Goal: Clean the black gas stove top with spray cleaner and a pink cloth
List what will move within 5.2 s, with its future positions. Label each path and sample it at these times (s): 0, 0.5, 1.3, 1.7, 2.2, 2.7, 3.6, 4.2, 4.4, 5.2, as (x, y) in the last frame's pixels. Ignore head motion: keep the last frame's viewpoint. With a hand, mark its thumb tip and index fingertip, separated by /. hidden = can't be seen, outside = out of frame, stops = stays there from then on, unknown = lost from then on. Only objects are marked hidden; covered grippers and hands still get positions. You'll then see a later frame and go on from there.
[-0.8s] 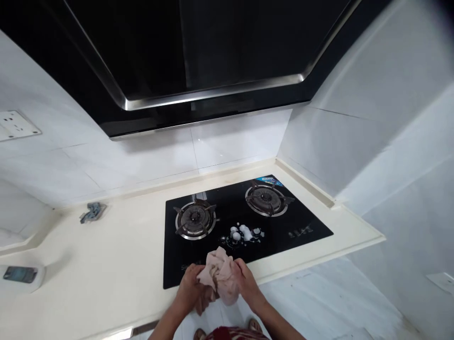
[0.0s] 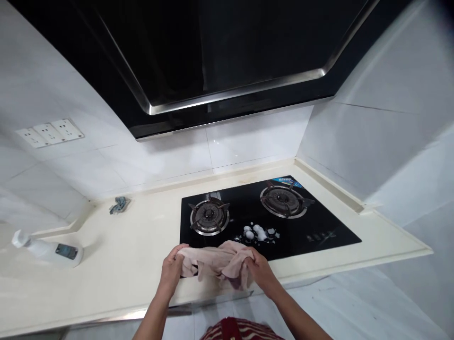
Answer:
pink cloth: (219, 262) (218, 258) (215, 257) (261, 268) (251, 261) (332, 241) (353, 240) (262, 271) (328, 254) (250, 278)
left hand: (184, 252)/(187, 247) (192, 256)/(197, 251) (190, 262)/(193, 257) (185, 264)/(188, 258) (185, 263)/(185, 257) (185, 263)/(184, 256) (185, 264)/(184, 256) (185, 263)/(184, 256) (185, 264)/(184, 256) (187, 267)/(188, 258)
right hand: (246, 256)/(240, 253) (244, 256)/(240, 246) (221, 258)/(223, 244) (272, 268)/(266, 253) (239, 277)/(233, 260) (319, 220)/(321, 215) (341, 231)/(355, 229) (255, 294)/(246, 274) (321, 258)/(316, 249) (243, 290)/(235, 270)

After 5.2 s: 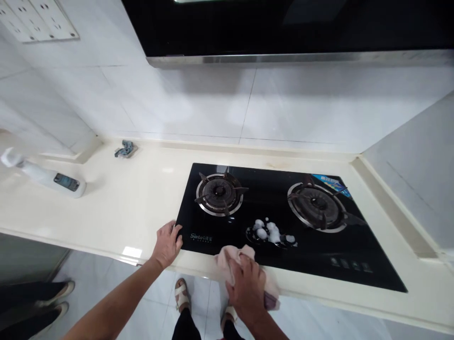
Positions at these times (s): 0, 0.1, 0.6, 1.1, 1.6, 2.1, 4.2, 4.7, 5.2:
pink cloth: (243, 272) (229, 268) (173, 249) (203, 244) (209, 236) (179, 213) (77, 228) (162, 244) (149, 199)
left hand: (179, 237)/(182, 227) (179, 236)/(182, 227) (161, 231)/(171, 222) (189, 256)/(192, 233) (224, 264)/(227, 228) (184, 214)/(184, 201) (81, 225)/(77, 216) (166, 263)/(166, 240) (154, 201)/(152, 189)
right hand: (231, 280)/(229, 258) (214, 275)/(213, 254) (179, 246)/(179, 229) (222, 249)/(227, 236) (231, 234)/(231, 229) (212, 259)/(211, 246) unknown

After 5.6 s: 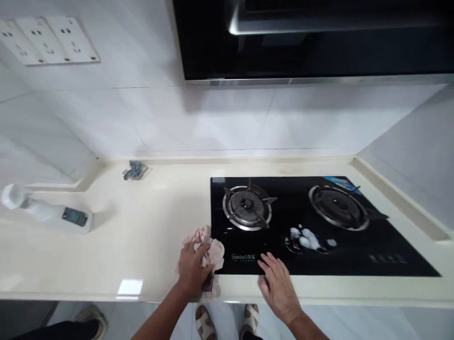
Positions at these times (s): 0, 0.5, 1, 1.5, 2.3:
pink cloth: (204, 255) (263, 254) (253, 254) (378, 276) (374, 244)
left hand: (208, 263)/(210, 246) (269, 259)/(269, 238) (231, 266)/(224, 252) (225, 257)/(220, 249) (225, 257)/(220, 249)
right hand: (263, 277)/(258, 264) (292, 276)/(289, 263) (244, 281)/(244, 253) (385, 284)/(388, 273) (353, 235)/(351, 228)

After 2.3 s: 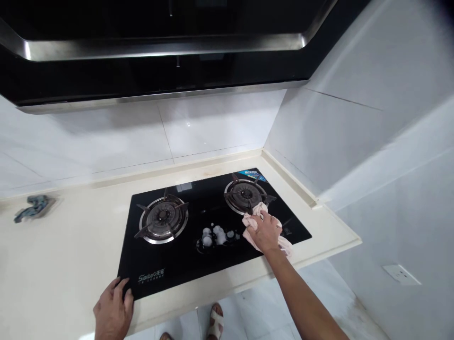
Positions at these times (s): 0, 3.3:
left hand: (127, 289)/(127, 280) (113, 336)/(120, 320)

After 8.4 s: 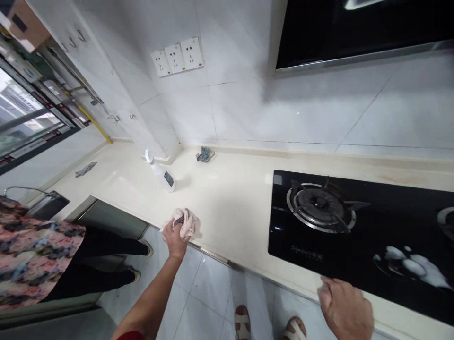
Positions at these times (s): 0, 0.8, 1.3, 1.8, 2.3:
pink cloth: (183, 224) (274, 219) (285, 224) (307, 242) (312, 238)
left hand: (194, 231)/(188, 227) (284, 235)/(281, 221) (249, 234)/(252, 220) (242, 233)/(242, 221) (242, 232)/(240, 220)
right hand: (325, 285)/(322, 280) (320, 278)/(316, 276) (299, 234)/(298, 221) (299, 243)/(307, 236) (286, 236)/(295, 221)

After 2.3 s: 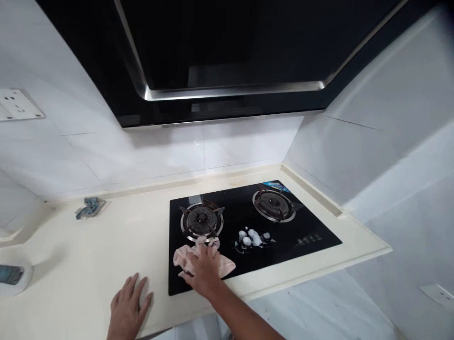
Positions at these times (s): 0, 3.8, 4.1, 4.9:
pink cloth: (202, 260) (299, 241) (293, 258) (221, 286)
right hand: (183, 273)/(189, 251) (288, 242)/(287, 236) (281, 265)/(279, 257) (215, 305)/(205, 295)

